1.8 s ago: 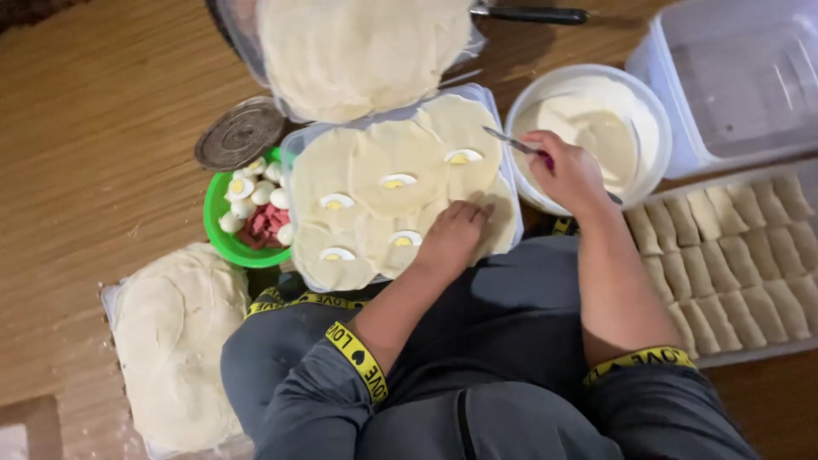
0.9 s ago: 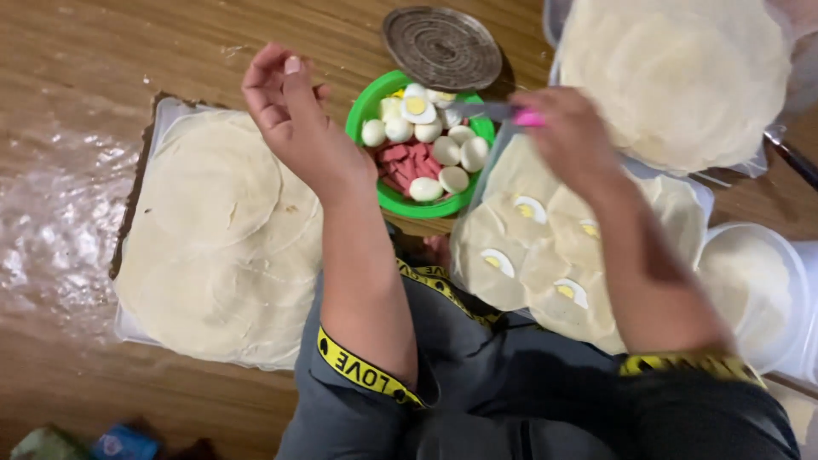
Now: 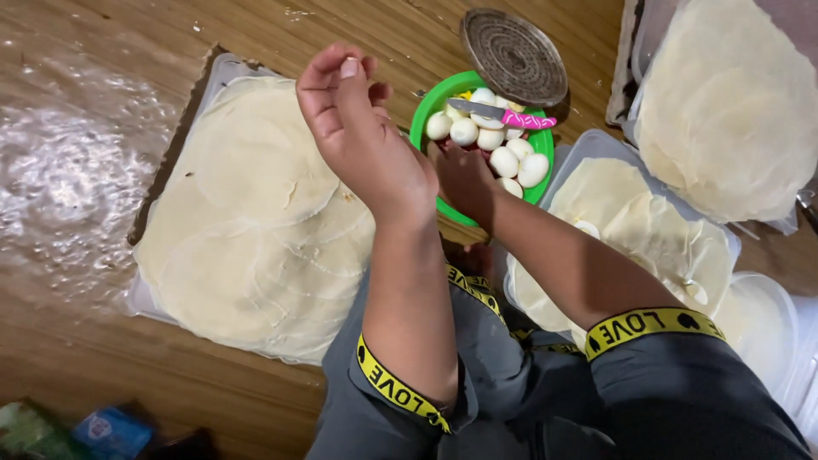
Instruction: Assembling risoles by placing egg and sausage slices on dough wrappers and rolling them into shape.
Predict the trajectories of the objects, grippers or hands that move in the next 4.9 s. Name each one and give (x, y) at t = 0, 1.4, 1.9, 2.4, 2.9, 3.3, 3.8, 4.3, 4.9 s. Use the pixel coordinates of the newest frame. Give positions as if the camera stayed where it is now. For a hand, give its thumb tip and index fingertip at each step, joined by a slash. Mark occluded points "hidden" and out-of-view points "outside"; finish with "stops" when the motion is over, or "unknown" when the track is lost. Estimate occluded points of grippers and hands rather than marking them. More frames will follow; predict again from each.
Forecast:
bunch of pink sausage strips: hidden (451, 167) (490, 176) (533, 187) (582, 199) (631, 262) (695, 316) (673, 358) hidden
pink sausage strip: hidden hidden hidden hidden hidden (599, 277) (589, 273) (587, 320) (562, 319)
pink sausage strip: hidden hidden hidden hidden hidden hidden (698, 318) (698, 318) (649, 313)
left hand: (348, 72)/(340, 55) (394, 77)/(393, 59) (418, 74)/(417, 57) (421, 78)/(420, 61) (533, 119)/(539, 108) (621, 253)/(622, 236) (578, 268)/(583, 258) (574, 312)/(571, 305) (616, 285)/(612, 266)
right hand: (445, 165)/(442, 151) (463, 165)/(456, 155) (453, 168)/(447, 160) (456, 169)/(455, 166) (612, 222)/(605, 200) (667, 284)/(668, 273) (713, 338)/(722, 324) (714, 381)/(716, 374) (652, 322)/(662, 318)

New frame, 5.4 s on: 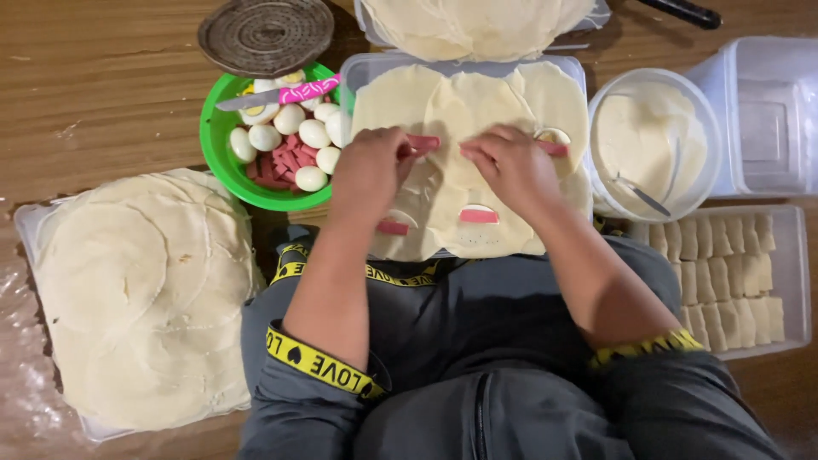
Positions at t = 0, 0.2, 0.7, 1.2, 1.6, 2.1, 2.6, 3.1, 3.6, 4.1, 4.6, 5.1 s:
metal spoon: (640, 194) (640, 194) (640, 194) (627, 195) (661, 178) (625, 201) (601, 181) (581, 145) (612, 196) (606, 161) (625, 167) (622, 193)
pink sausage strip: (422, 142) (339, 122) hidden hidden hidden hidden hidden hidden hidden hidden hidden hidden
left hand: (412, 164)/(400, 158) (332, 142)/(326, 138) (281, 176)/(275, 174) (344, 144)/(337, 130) (381, 137)/(379, 128) (355, 123)/(352, 114) stops
right hand: (467, 156)/(468, 150) (435, 150)/(437, 141) (432, 156)/(432, 140) (638, 208)/(660, 208) (674, 196)/(663, 190) (650, 210)/(641, 204) (633, 207)/(624, 195) (614, 177)/(610, 156) (635, 203)/(622, 202) (628, 189)/(625, 180) (640, 177)/(632, 177) (645, 223)/(643, 212)

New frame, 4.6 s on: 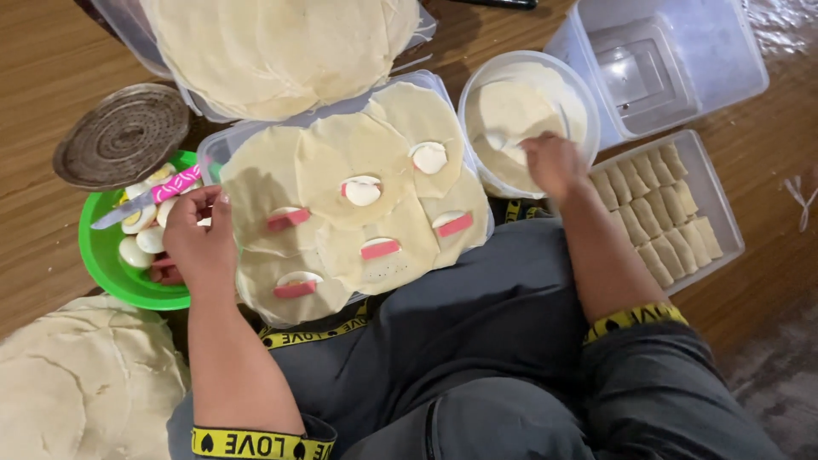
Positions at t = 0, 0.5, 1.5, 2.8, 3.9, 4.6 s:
metal spoon: (514, 144) (516, 173) (516, 184) (525, 180) (529, 179) (426, 214)
left hand: (224, 199)/(219, 191) (223, 200)/(218, 193) (218, 203)/(213, 196) (214, 198)/(208, 192) (209, 207)/(203, 198) (200, 209)/(192, 198)
right hand: (530, 150)/(525, 151) (544, 195)/(540, 184) (540, 188)/(539, 182) (561, 194)/(557, 185) (551, 172)/(545, 176) (474, 224)/(467, 218)

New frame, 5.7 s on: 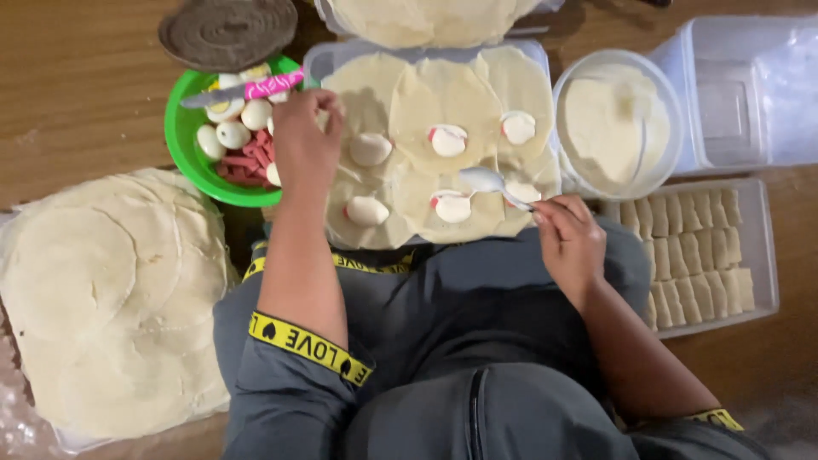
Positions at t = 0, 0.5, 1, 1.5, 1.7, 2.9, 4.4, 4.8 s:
metal spoon: (506, 192) (486, 137) (623, 166) (590, 192) stops
dough wrapper with egg and sausage filling: (446, 119) (446, 119) (443, 121) (433, 120) (429, 127) (446, 125) (428, 121) (426, 124)
left hand: (340, 112)/(333, 103) (376, 142)/(369, 124) (429, 170)/(423, 166) (420, 143)/(411, 143) (402, 131)/(398, 135) (435, 172)/(438, 149) (421, 167)/(426, 123) (420, 160)/(417, 137)
right hand: (537, 214)/(533, 206) (514, 160)/(511, 157) (646, 180)/(641, 179) (467, 175)/(474, 149) (466, 143)/(460, 127) (491, 151)/(492, 147) (455, 103)/(455, 85) (438, 140)/(441, 129)

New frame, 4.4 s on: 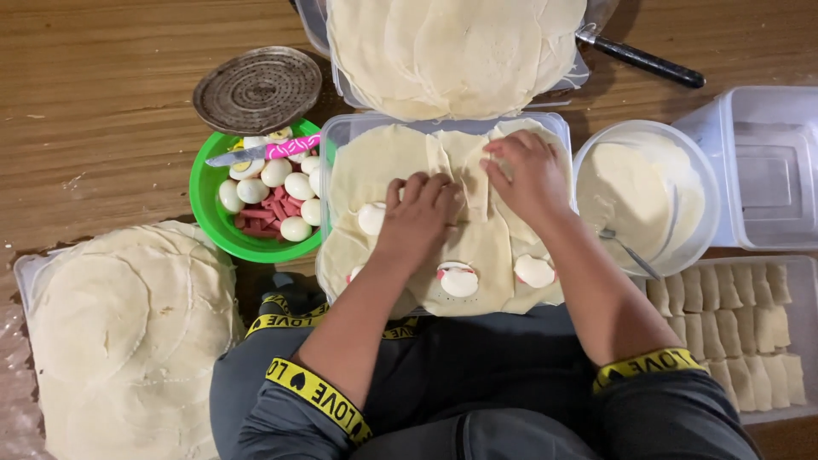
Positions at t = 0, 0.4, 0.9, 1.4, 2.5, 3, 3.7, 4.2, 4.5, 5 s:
dough wrapper with egg and sausage filling: (460, 179) (461, 182) (461, 173) (466, 164) (463, 223) (469, 202) (489, 203) (569, 214) (697, 295) (791, 352)
left hand: (449, 231)/(456, 189) (448, 223)/(448, 200) (449, 179)/(443, 170) (449, 169)/(447, 156) (441, 223)/(446, 220) (442, 201)/(439, 198) (487, 214)/(486, 191) (534, 242)/(548, 203) (565, 236)/(580, 201) (544, 185)/(550, 164)
right hand: (486, 170)/(488, 153) (467, 205)/(471, 194) (471, 183)/(474, 177) (481, 182)/(475, 159) (476, 236)/(474, 219) (495, 209)/(487, 193) (490, 263)/(501, 169) (580, 239)/(568, 189) (688, 292)/(688, 268) (766, 360)/(770, 370)

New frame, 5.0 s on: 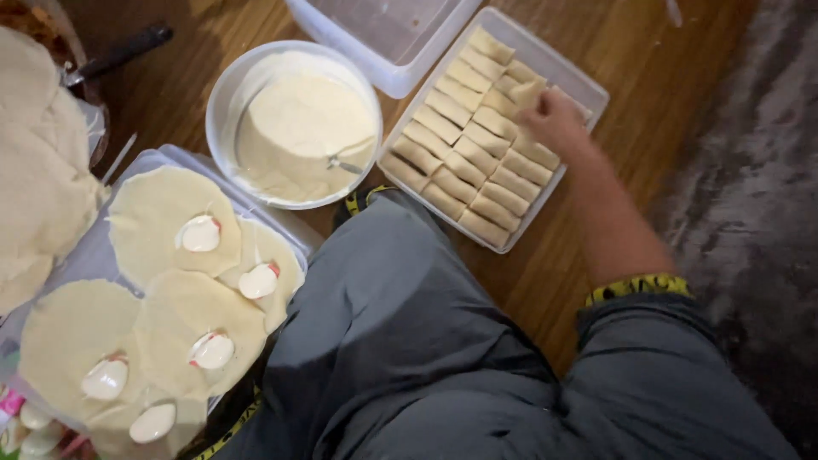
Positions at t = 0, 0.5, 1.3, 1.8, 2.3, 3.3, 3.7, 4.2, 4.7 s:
dough wrapper with egg and sausage filling: (201, 335) (201, 335) (178, 340) (168, 349) (174, 341) (173, 339) (178, 327) (148, 324) (142, 319)
left hand: (152, 245)/(148, 216) outside (181, 363)/(166, 365) (165, 403)/(161, 412) (178, 400)/(178, 395) (213, 376)/(177, 360) (182, 349)/(168, 347) (133, 347)/(113, 341) (120, 353)/(115, 339)
right hand: (526, 118)/(538, 120) (448, 204)/(446, 191) (184, 345)/(167, 346) (180, 392)/(177, 378) (227, 326)/(220, 326) (194, 366)/(181, 356) (188, 340)/(175, 329) (133, 326)/(135, 317) (159, 323)/(127, 315)

